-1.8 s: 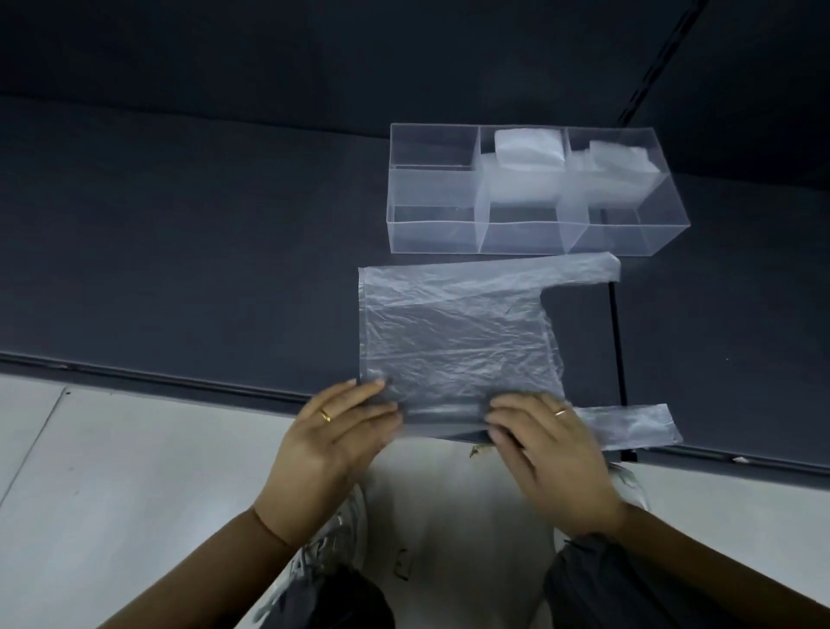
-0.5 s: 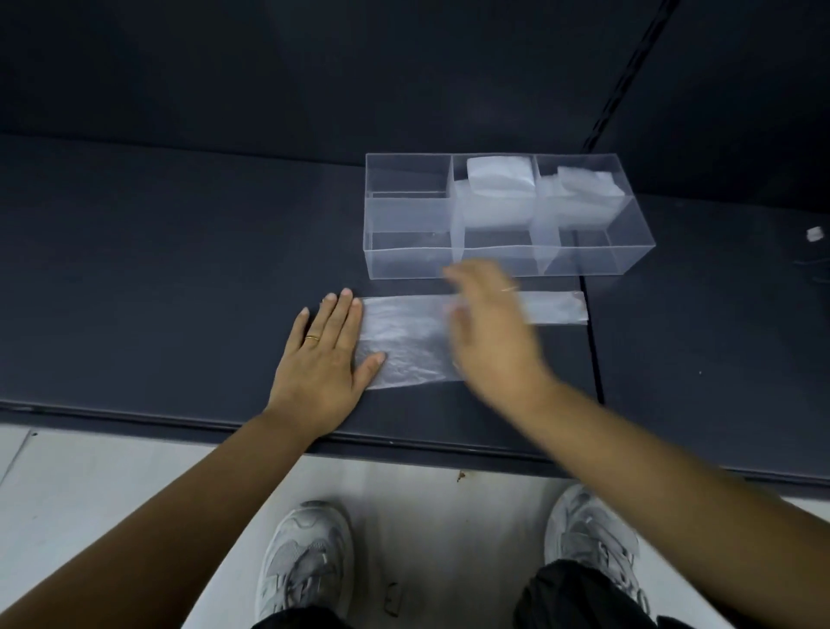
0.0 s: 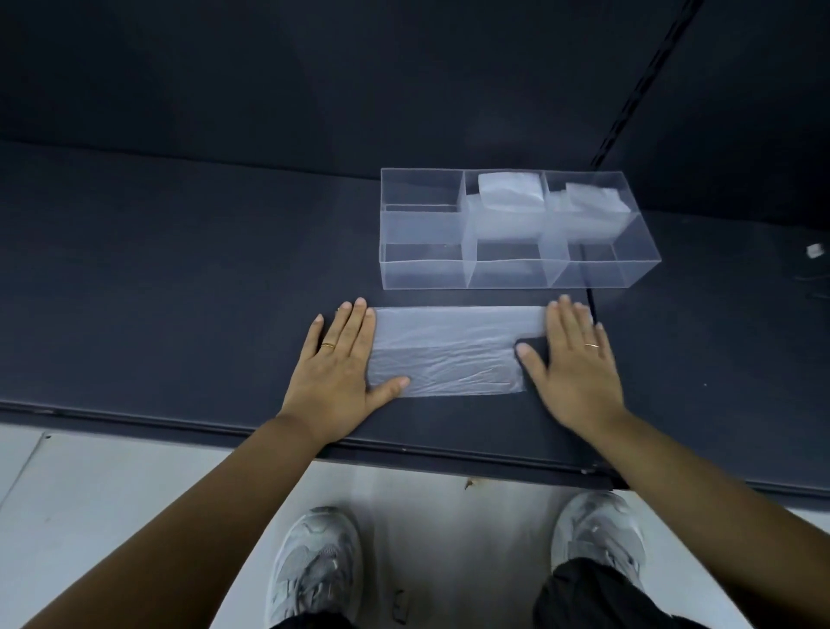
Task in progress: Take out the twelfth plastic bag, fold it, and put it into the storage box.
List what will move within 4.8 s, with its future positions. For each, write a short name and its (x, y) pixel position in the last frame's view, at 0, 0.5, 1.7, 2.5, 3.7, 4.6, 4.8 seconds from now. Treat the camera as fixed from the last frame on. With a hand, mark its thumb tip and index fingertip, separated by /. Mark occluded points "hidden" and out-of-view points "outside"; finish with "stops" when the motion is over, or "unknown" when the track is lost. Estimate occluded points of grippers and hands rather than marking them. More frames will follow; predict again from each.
translucent plastic bag: (444, 348) (451, 346) (446, 348) (468, 344) (503, 397) (462, 387) (453, 365)
left hand: (406, 375)/(368, 306) (447, 395)/(431, 335) (354, 331)/(361, 349) (460, 404)/(435, 353) (556, 418)/(577, 402) (401, 297)/(407, 287) (510, 421)/(500, 375)
right hand: (523, 346)/(554, 303) (513, 404)/(515, 388) (517, 332)/(521, 344) (570, 331)/(572, 310) (617, 399)/(594, 421) (509, 416)/(516, 403) (505, 414)/(512, 401)

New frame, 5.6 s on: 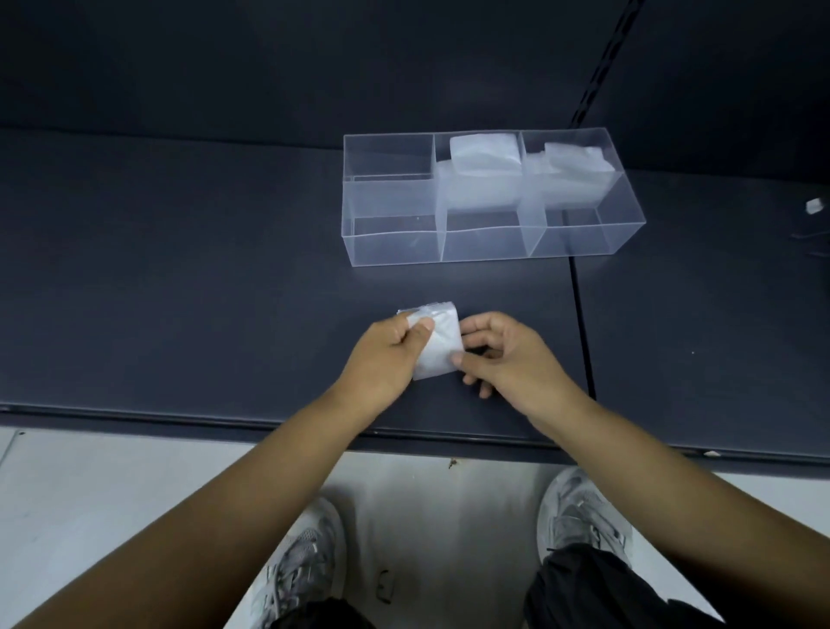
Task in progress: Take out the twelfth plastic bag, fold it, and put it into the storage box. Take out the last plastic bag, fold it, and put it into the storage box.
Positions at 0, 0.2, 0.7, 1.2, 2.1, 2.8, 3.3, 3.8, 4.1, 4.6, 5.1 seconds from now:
translucent plastic bag: (436, 340) (432, 339) (437, 337) (433, 342) (585, 153) (575, 149) stops
left hand: (427, 318)/(436, 325) (420, 308)/(436, 302) (430, 354)/(428, 315) (455, 373)/(414, 308) (455, 228)/(453, 210) (422, 359)/(409, 292) (393, 468)/(377, 394) (398, 470)/(378, 408) (430, 419)/(404, 377) (395, 465)/(373, 398) (403, 469)/(375, 402)
right hand: (449, 357)/(454, 335) (450, 350)/(455, 342) (450, 349)/(458, 337) (444, 351)/(448, 353) (599, 145)/(610, 150) (577, 180)/(603, 160) unknown

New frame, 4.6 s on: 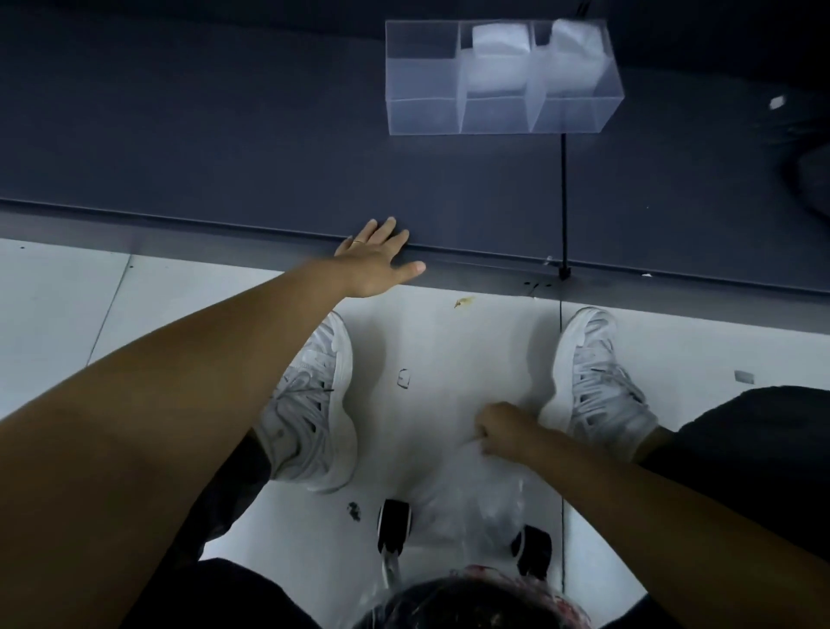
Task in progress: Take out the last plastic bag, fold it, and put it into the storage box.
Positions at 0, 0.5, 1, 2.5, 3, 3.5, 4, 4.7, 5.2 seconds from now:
translucent plastic bag: (469, 503) (477, 395) (498, 156) (505, 113) (487, 154) (462, 140) (450, 196) (454, 175) (453, 196)
left hand: (419, 264)/(403, 230) (425, 260)/(405, 230) (411, 172)/(397, 175) (428, 93)/(444, 105) (405, 146)/(419, 142) (436, 79)/(432, 107) (374, 149)/(378, 163) (364, 126)/(371, 140) (375, 266)/(383, 296)
right hand: (484, 447)/(492, 447) (508, 334)/(509, 336) (580, 135)/(583, 158) (575, 93)/(551, 133) (533, 155)/(531, 158) (511, 160)/(517, 152) (596, 141)/(575, 173) (601, 136)/(612, 131) (559, 267)/(562, 263)

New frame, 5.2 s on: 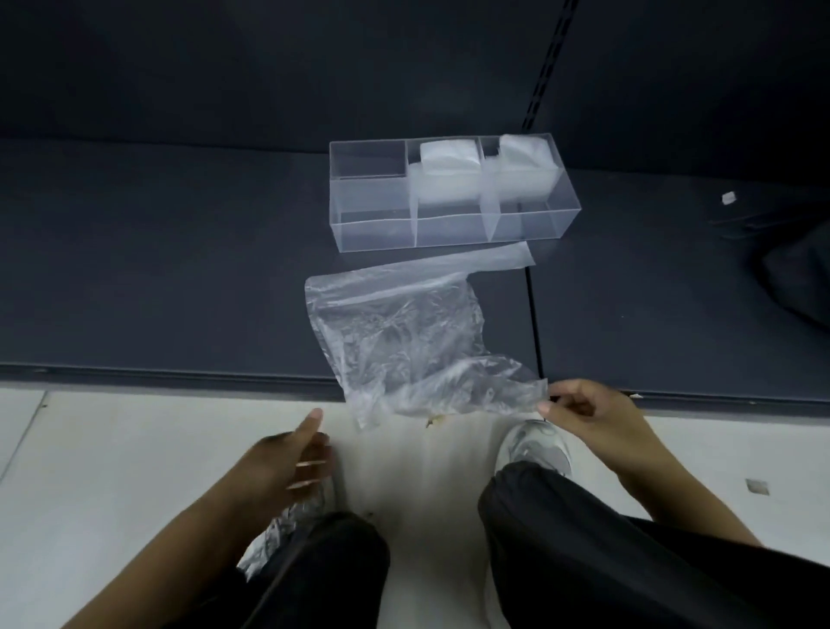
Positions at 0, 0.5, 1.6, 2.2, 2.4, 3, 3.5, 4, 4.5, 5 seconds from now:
translucent plastic bag: (405, 337) (407, 333) (417, 331) (402, 335) (427, 330) (409, 321) (399, 306) (411, 305) (423, 299) (404, 309)
left hand: (322, 411)/(334, 443) (345, 393)/(346, 410) (378, 335)/(383, 302) (395, 305)/(373, 262) (387, 306)/(364, 261) (347, 390)/(360, 380) (295, 292)/(307, 295) (353, 289)/(354, 271) (379, 330)/(350, 292) (368, 343)/(333, 289)
right hand: (535, 404)/(539, 396) (567, 366)/(559, 388) (445, 322)/(439, 292) (401, 300)/(414, 257) (481, 285)/(504, 250) (433, 390)/(429, 378) (535, 293)/(529, 306) (518, 277)/(527, 295) (365, 318)/(360, 277) (479, 332)/(479, 294)

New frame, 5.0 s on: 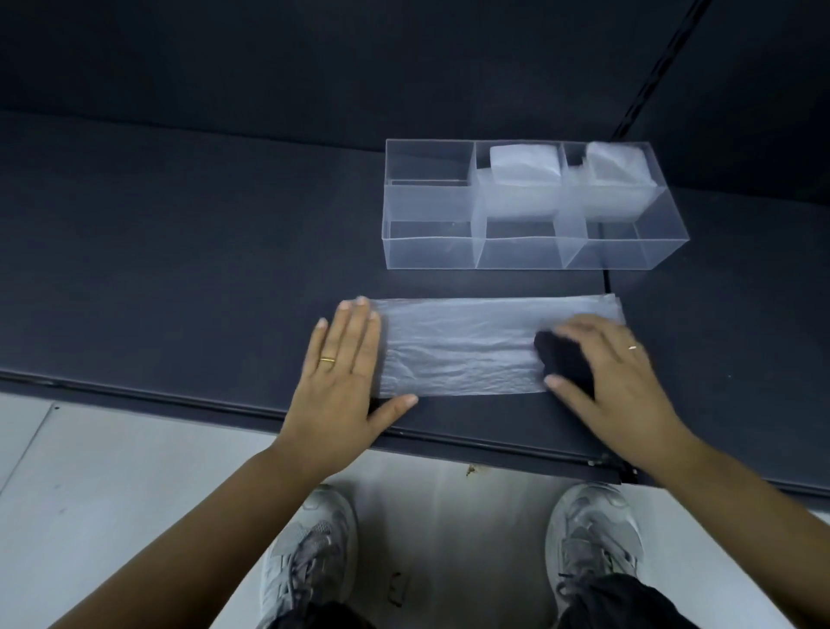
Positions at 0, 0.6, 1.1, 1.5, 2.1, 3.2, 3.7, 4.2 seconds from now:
translucent plastic bag: (460, 345) (469, 332) (460, 332) (466, 326) (471, 335) (452, 339) (449, 371) (448, 362)
left hand: (418, 388)/(378, 314) (419, 386)/(437, 350) (372, 338)/(378, 344) (406, 338)/(404, 305) (450, 395)/(436, 339) (484, 343)/(504, 341) (398, 292)/(411, 291) (478, 420)/(477, 383)
right hand: (547, 380)/(551, 334) (535, 360)/(544, 366) (520, 330)/(527, 348) (525, 322)/(529, 327) (588, 345)/(585, 331) (510, 399)/(490, 349) (488, 408)/(503, 394) (499, 383)/(502, 383)

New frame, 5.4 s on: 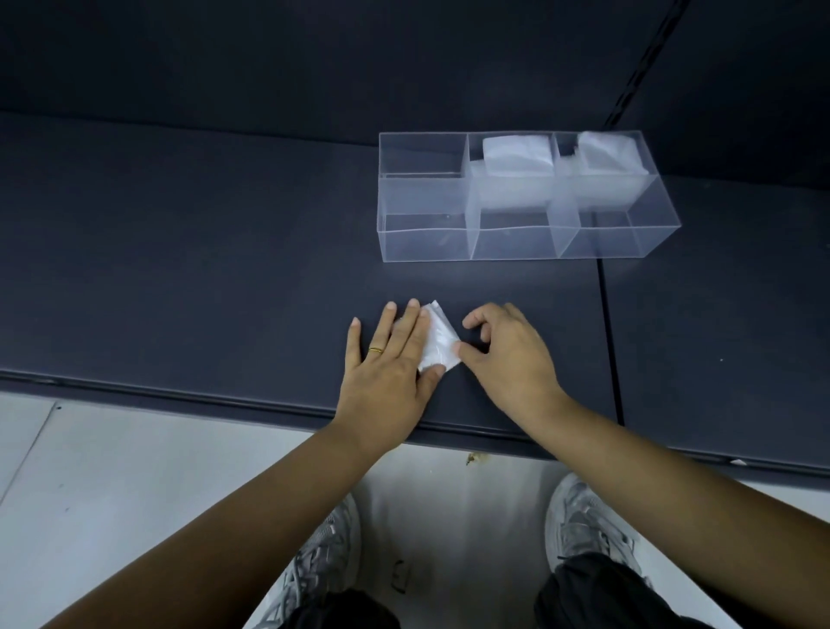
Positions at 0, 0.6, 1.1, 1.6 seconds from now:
translucent plastic bag: (438, 337) (466, 275) (607, 156) (600, 161)
left hand: (437, 360)/(419, 304) (455, 276)/(453, 247) (488, 266)/(474, 201) (478, 279)/(470, 219)
right hand: (455, 341)/(463, 326) (476, 276)/(476, 243) (611, 157)/(620, 161) (588, 165)/(606, 157)

